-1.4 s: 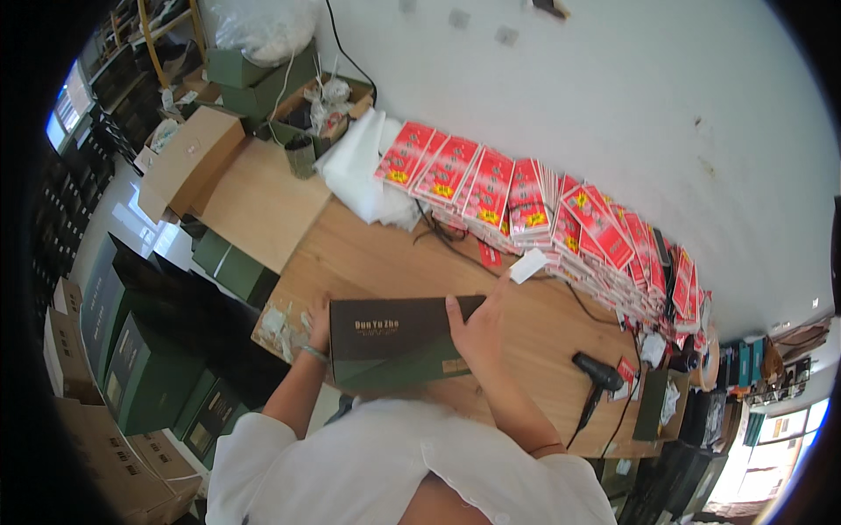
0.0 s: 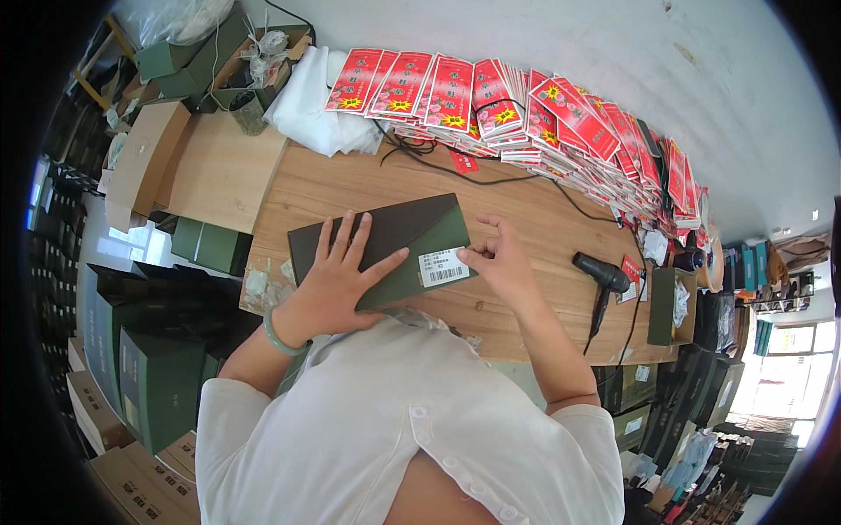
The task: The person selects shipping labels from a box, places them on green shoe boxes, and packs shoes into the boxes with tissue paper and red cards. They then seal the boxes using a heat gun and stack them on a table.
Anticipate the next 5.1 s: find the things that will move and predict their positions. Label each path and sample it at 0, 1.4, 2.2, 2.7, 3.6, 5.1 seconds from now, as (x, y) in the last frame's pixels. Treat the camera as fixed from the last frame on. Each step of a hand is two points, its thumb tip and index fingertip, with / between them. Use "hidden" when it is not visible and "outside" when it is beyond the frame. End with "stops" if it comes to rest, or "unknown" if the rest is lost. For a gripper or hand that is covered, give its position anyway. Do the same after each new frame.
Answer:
green shoe box with barcode label: (381, 252) (380, 250) (383, 253) (381, 287) (334, 435) outside
white barcode label: (443, 266) (445, 266) (443, 267) (440, 288) hidden outside
left hand: (381, 316)/(404, 252) (405, 322)/(433, 273) (387, 290)/(383, 247) (277, 281)/(301, 271) (318, 434)/(324, 417) outside
right hand: (460, 254)/(477, 219) (462, 246)/(491, 211) (463, 270)/(491, 229) (436, 223)/(431, 209) (323, 448)/(326, 430) outside

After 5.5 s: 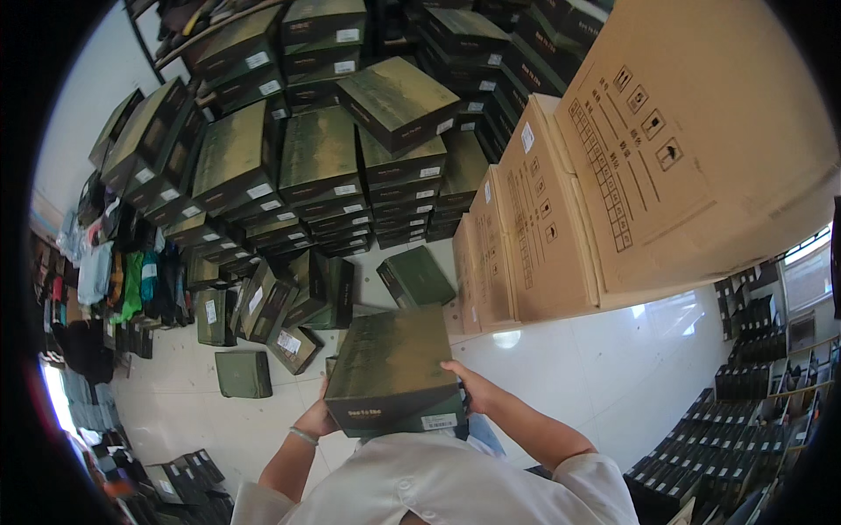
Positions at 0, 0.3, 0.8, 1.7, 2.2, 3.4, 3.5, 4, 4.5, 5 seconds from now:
green shoe box with barcode label: (393, 371) (370, 329) (361, 340) (372, 357) (370, 358) (603, 382) (608, 381) (702, 330) (706, 257) (686, 203)
white barcode label: (439, 421) (422, 366) (412, 303) (415, 314) (396, 318) (610, 404) (615, 403) (705, 367) hidden hidden
green shoe box with barcode label: (398, 102) (398, 102) (405, 115) (386, 152) (386, 123) hidden hidden hidden hidden hidden
left hand: (332, 385)/(358, 392) (300, 363)/(328, 375) (323, 354)/(350, 366) (328, 374)/(359, 380) (325, 387)/(356, 376) (592, 363)/(582, 374) (601, 361)/(591, 374) (699, 321)/(683, 330) (718, 267)/(698, 262) (696, 217)/(676, 212)
right hand: (443, 360)/(432, 373) (406, 318)/(401, 326) (461, 101)/(467, 107) (440, 118)/(439, 131) (442, 248)/(445, 252) (584, 478)/(580, 479) (587, 478)/(584, 479) (646, 407)/(640, 409) (715, 298)/(708, 298) (712, 231)/(704, 230)

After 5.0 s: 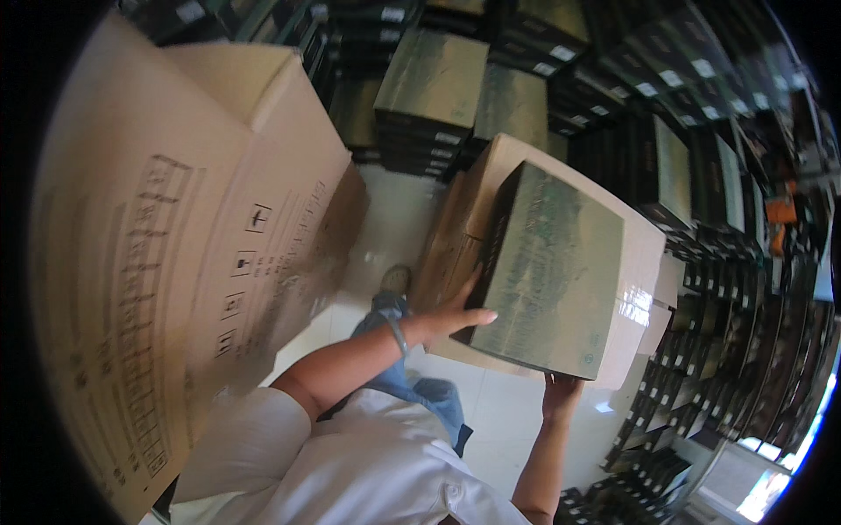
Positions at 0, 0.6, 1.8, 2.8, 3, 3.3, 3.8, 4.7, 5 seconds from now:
green shoe box with barcode label: (548, 272) (543, 249) (534, 256) (542, 122) (555, 85) (531, 85) (524, 86) stops
left hand: (491, 320)/(480, 270) (503, 305)/(490, 261) (477, 308)/(459, 257) (485, 128)/(484, 128) (501, 85)/(503, 93) (500, 91)/(492, 78) (522, 147)/(521, 145) (531, 163)/(511, 164) (529, 159)/(514, 161)
right hand: (583, 371)/(575, 352) (611, 310)/(616, 315) (568, 318)/(577, 312) (581, 149)/(591, 145) (592, 104)/(596, 100) (560, 107)/(564, 99) (581, 172)/(580, 180) (583, 194)/(578, 206) (584, 195)/(581, 203)

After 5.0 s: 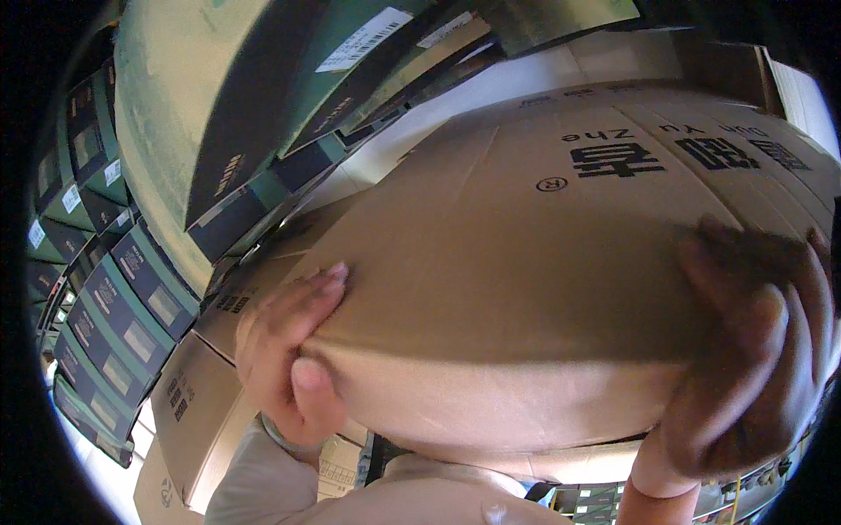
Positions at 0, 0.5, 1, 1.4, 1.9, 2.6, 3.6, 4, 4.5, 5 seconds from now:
empty green shoe box: hidden hidden hidden hidden (385, 488) (385, 488) (386, 479) (393, 469) (373, 482) (362, 478)
left hand: (305, 361)/(328, 288) (327, 277)/(341, 231) (431, 428)/(409, 415) (414, 425)/(413, 411) (482, 465)/(484, 461) (436, 460)/(436, 452) (373, 486)/(385, 493) (379, 480)/(396, 492) (361, 491)/(366, 506) (350, 478)/(355, 491)
right hand: (732, 264)/(712, 282) (681, 294)/(710, 235) outside outside outside (379, 475)/(371, 466) (302, 419)/(300, 412) (304, 424)/(304, 418) (294, 416)/(295, 412) (324, 439)/(327, 438)

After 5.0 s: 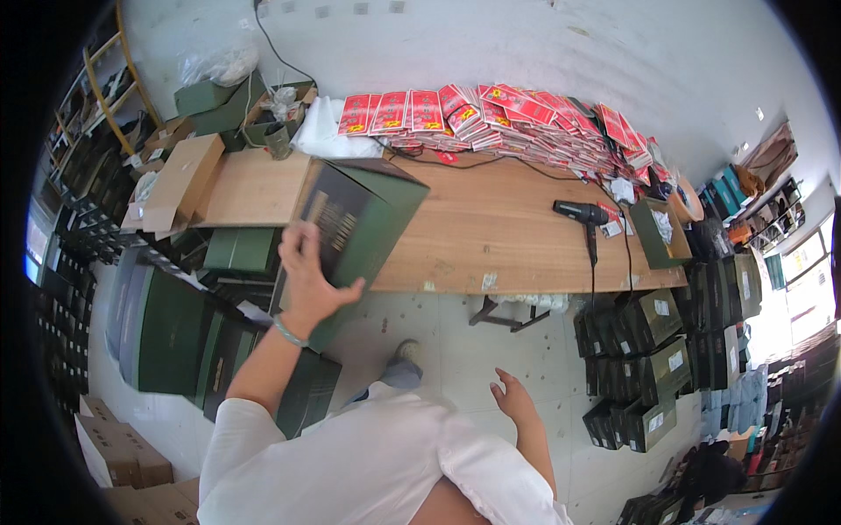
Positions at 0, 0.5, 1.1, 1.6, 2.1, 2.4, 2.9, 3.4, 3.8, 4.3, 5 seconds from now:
empty green shoe box: (348, 243) (453, 230) (438, 194) (405, 192) (414, 231) (411, 228) (413, 198) (411, 188) (409, 201) (413, 194) (450, 185)
left hand: (355, 281)/(313, 224) (436, 265)/(442, 229) (388, 217)/(383, 209) (349, 223)/(348, 231) (347, 244)/(350, 248) (334, 235)/(352, 248) (354, 258)/(351, 244) (349, 264)/(349, 248) (346, 269)/(343, 258) (358, 226)/(342, 201) (552, 290)/(555, 276)
right hand: (491, 386)/(499, 369) (534, 225)/(522, 224) (503, 216)/(491, 217) (463, 203)/(468, 213) (472, 264)/(469, 272) (473, 265)/(465, 275) (508, 190)/(489, 189) (414, 170)/(426, 160) (403, 190)/(415, 183) (503, 297)/(519, 294) (550, 426)/(554, 431)

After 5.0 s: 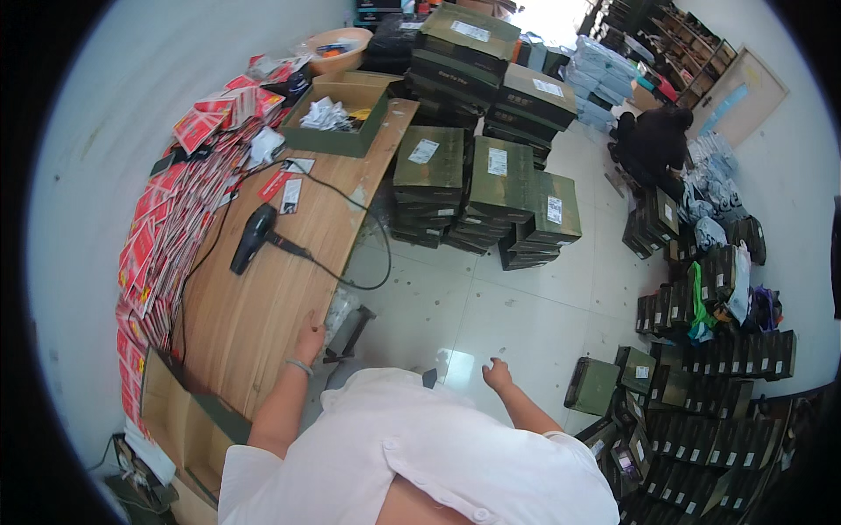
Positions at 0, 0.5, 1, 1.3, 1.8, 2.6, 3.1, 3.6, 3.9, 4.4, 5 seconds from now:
black hair dryer: (255, 235) (256, 241) (221, 218) (222, 212) (224, 205) stops
green shoe box with shipping label: (501, 177) (501, 177) (501, 177) (501, 177) (501, 177) (493, 182) (495, 183) (511, 156) (508, 159) (506, 160) (543, 184)
left hand: (322, 328)/(311, 309) (308, 262)/(296, 255) (262, 220)/(254, 222) (261, 217)/(248, 222) (316, 219)/(296, 214) (428, 219)/(407, 215) (419, 234)/(398, 236) (423, 235)/(404, 237) (424, 234)/(405, 235) (420, 242)/(402, 244) (385, 294)/(372, 294)
right hand: (481, 366)/(491, 357) (477, 347)/(485, 346) (475, 315)/(482, 316) (485, 315)/(493, 317) (505, 288)/(510, 294) (517, 222)/(506, 234) (516, 224)/(503, 233) (514, 202)/(523, 212) (510, 201)/(518, 211) (505, 200)/(518, 203) (540, 218)/(532, 226)

